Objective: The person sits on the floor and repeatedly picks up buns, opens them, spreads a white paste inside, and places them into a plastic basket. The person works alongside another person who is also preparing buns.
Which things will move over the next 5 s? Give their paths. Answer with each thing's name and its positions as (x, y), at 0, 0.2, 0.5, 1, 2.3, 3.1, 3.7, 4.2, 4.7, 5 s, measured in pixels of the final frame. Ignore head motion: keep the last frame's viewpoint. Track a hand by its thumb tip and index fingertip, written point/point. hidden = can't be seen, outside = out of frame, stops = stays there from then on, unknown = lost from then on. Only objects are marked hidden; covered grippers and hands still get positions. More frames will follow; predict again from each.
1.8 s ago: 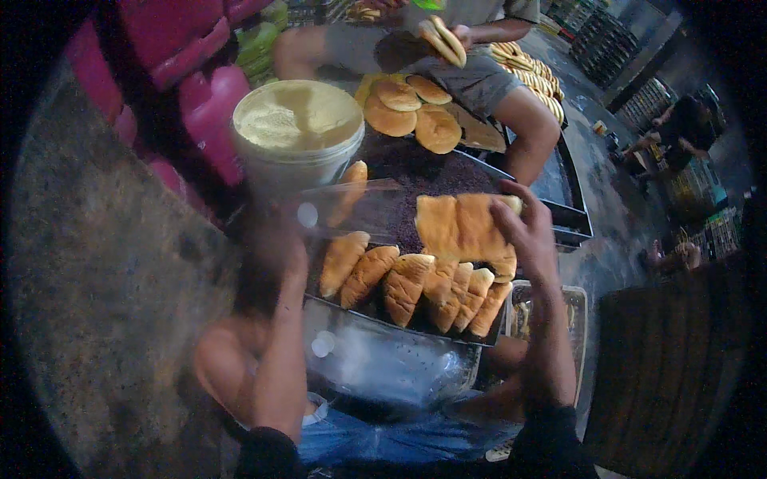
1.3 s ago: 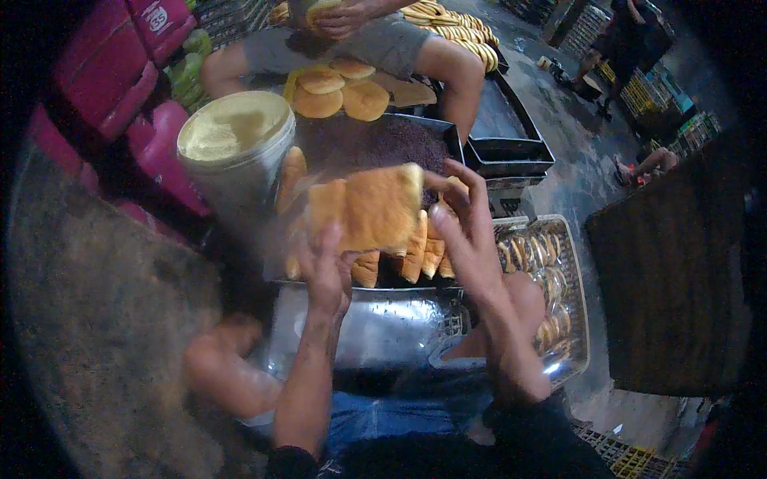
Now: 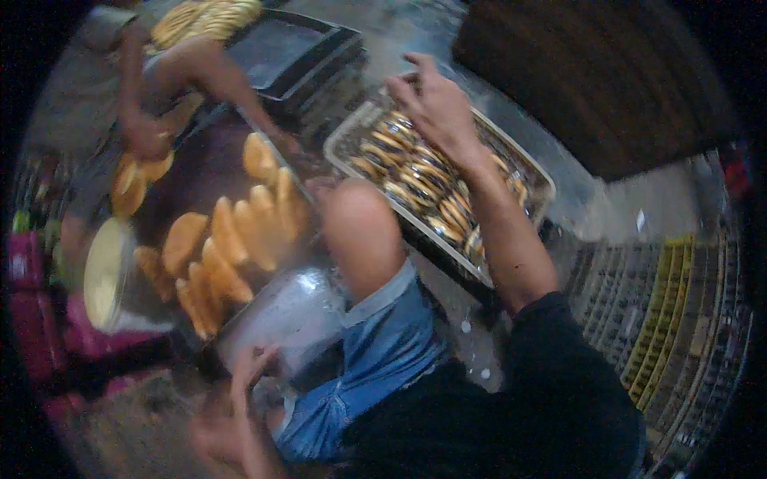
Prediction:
golden filled bun: (183, 241) (183, 241) (183, 241) (183, 241) (217, 178) (160, 274) (122, 289) (180, 201) (169, 178) (170, 158)
clear plastic bag: hidden hidden (309, 306) (251, 219) (183, 261) (175, 262) (126, 287) (185, 188) (183, 166) (185, 148)
left hand: (279, 350)/(275, 359) (289, 340)/(284, 350) (276, 317)/(283, 328) (184, 291)/(224, 267) (114, 329)/(122, 322) (152, 323)/(142, 304) (117, 315)/(123, 300) (165, 254)/(164, 226) (157, 201)/(162, 185) (160, 203)/(156, 183)
right hand: (393, 92)/(416, 67) (218, 191)/(222, 142) (268, 291)/(260, 247) (245, 229)/(246, 227) (198, 179)/(197, 164) (143, 256)/(136, 223) (174, 194)/(171, 122) (714, 249)/(742, 274) unknown

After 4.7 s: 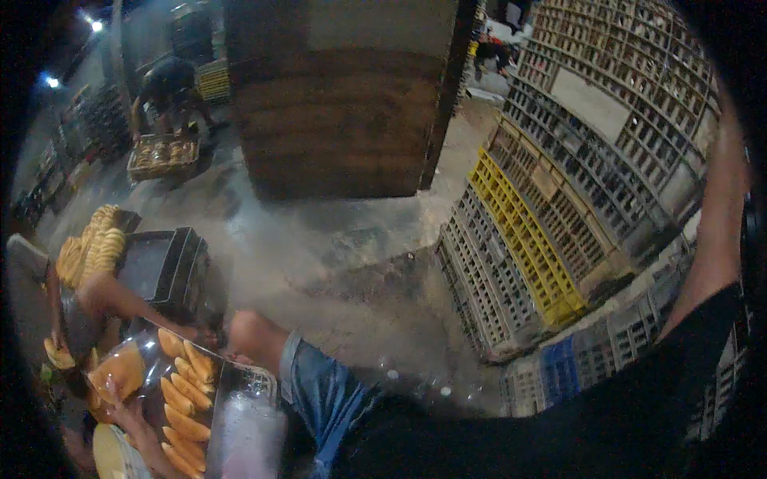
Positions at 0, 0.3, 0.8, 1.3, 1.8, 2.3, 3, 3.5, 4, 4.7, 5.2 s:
golden filled bun: (117, 374) (113, 359) (133, 392) (168, 443) (157, 450) (182, 392) (246, 300) stops
cream plastic basket: hidden hidden hidden (430, 28) (287, 258) (286, 285) (278, 283) (279, 286) (290, 286) (241, 306) (241, 306)
clear plastic bag: (123, 365) (119, 352) (138, 384) (173, 437) (162, 447) (189, 388) (247, 300) stops
clear plastic bag: hidden hidden hidden hidden hidden hidden hidden hidden (255, 448) (217, 421) (186, 409)
left hand: (115, 383)/(115, 376) (118, 384)/(110, 375) (122, 410)/(124, 399) (157, 474)/(153, 454) (151, 469)/(153, 454) (161, 381)/(161, 382) outside outside (257, 448)/(264, 466) (217, 423)/(236, 416) (185, 439)/(199, 417)
right hand: (551, 49)/(582, 33) (539, 56)/(566, 41) (523, 62)/(546, 44) (424, 63)/(447, 38) (327, 227)/(327, 206) (345, 336)/(331, 326) (228, 293)/(234, 287) (275, 344)/(272, 320) (308, 346)/(299, 337) (227, 414)/(225, 407) (198, 380)/(197, 385)

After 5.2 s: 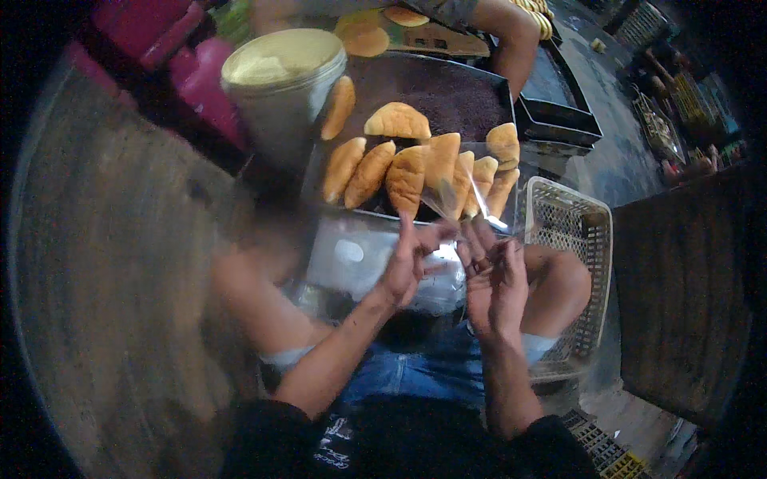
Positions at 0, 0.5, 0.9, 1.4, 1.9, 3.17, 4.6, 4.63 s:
golden filled bun: (397, 121) (397, 121) (397, 121) (419, 113) (496, 111) (557, 145) (539, 221) (539, 221)
clear plastic bag: (455, 210) (424, 130) (383, 112) (280, 111) (346, 111) (560, 138) (539, 221) (539, 221)
stack of clear plastic bags: (378, 263) (378, 263) (378, 263) (378, 263) (378, 263) (378, 263) (415, 267) (414, 268)
left hand: (404, 204)/(441, 221) (381, 147)/(403, 147) (303, 88)/(299, 94) (219, 98)/(217, 93) (284, 119)/(272, 113) (410, 194)/(387, 157) (374, 257)/(354, 251) (375, 257)/(352, 250)
right hand: (513, 245)/(499, 235) (484, 202)/(472, 193) (442, 125)/(437, 135) (447, 114)/(450, 103) (511, 114)/(516, 113) (549, 170)/(570, 134) (468, 261)/(489, 253) (468, 261)/(491, 254)

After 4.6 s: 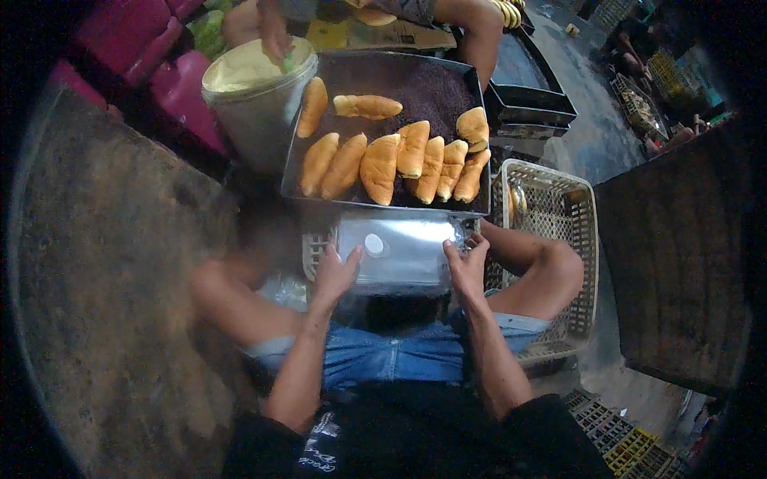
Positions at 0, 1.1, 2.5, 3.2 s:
golden filled bun: (368, 108) (368, 108) (454, 91) (387, 112)
clear plastic bag: hidden (388, 201) (329, 106) (380, 115)
left hand: (357, 245)/(336, 241) (319, 188)/(371, 191) (260, 120)/(245, 114) (338, 146)/(334, 115)
right hand: (448, 242)/(471, 234) (416, 192)/(416, 189) (475, 87)/(484, 66) (428, 102)/(442, 78)

